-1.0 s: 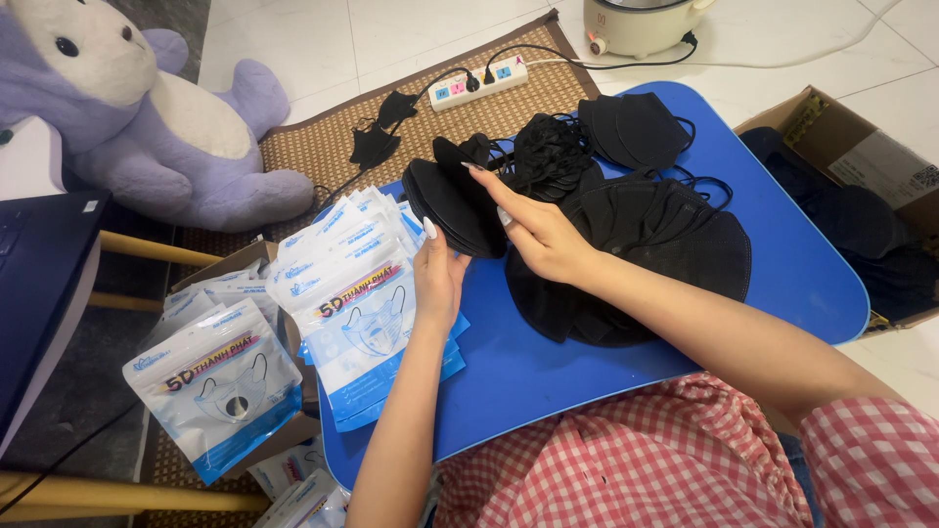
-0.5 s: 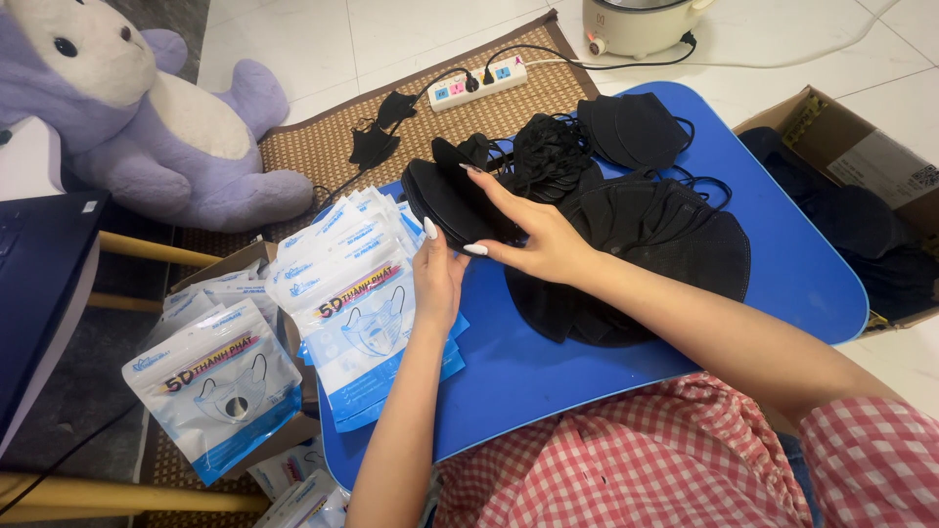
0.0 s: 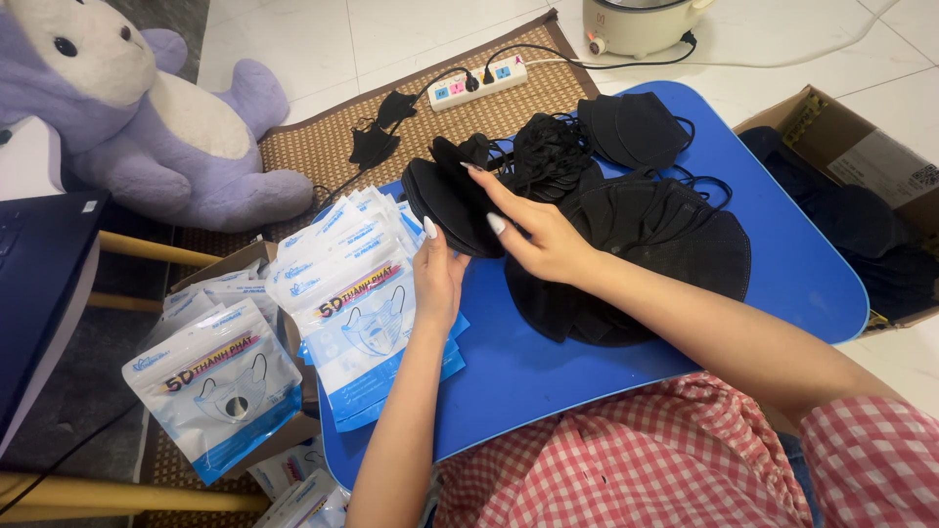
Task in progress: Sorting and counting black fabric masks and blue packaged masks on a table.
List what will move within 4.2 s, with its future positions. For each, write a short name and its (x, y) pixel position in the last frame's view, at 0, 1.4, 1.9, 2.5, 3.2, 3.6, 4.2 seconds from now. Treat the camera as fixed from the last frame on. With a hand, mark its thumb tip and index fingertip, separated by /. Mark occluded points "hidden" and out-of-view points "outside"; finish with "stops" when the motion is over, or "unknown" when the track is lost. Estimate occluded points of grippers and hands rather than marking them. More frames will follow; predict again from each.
right hand: (494, 218)/(476, 168) (478, 245)/(476, 169) (514, 215)/(477, 174) (499, 214)/(477, 171) (482, 237)/(472, 175) (510, 217)/(474, 176) (507, 214)/(477, 171)

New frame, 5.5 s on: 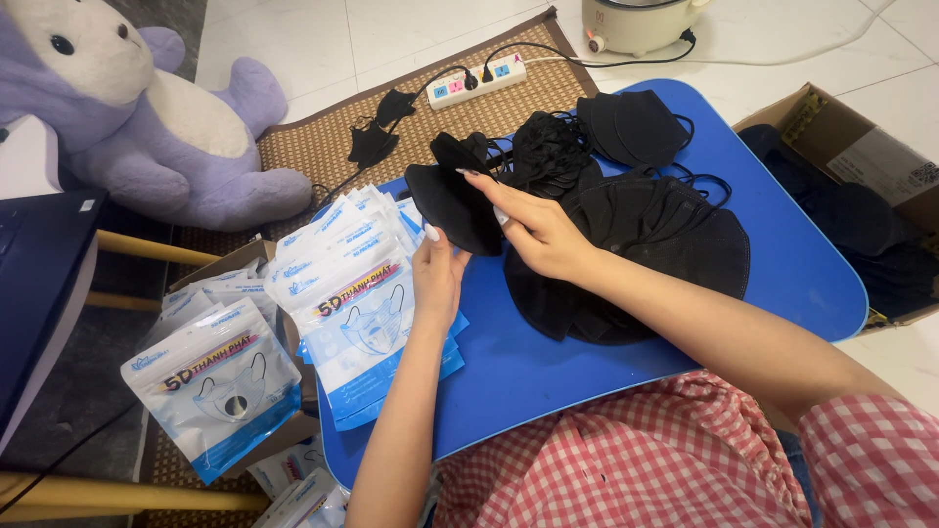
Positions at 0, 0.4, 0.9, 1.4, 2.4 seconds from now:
left hand: (433, 222)/(453, 195) (436, 219)/(452, 192) (423, 212)/(423, 191) (443, 234)/(416, 190) (427, 213)/(453, 200)
right hand: (507, 212)/(473, 176) (488, 226)/(469, 178) (489, 207)/(501, 194) (511, 214)/(501, 194) (507, 191)/(501, 209)

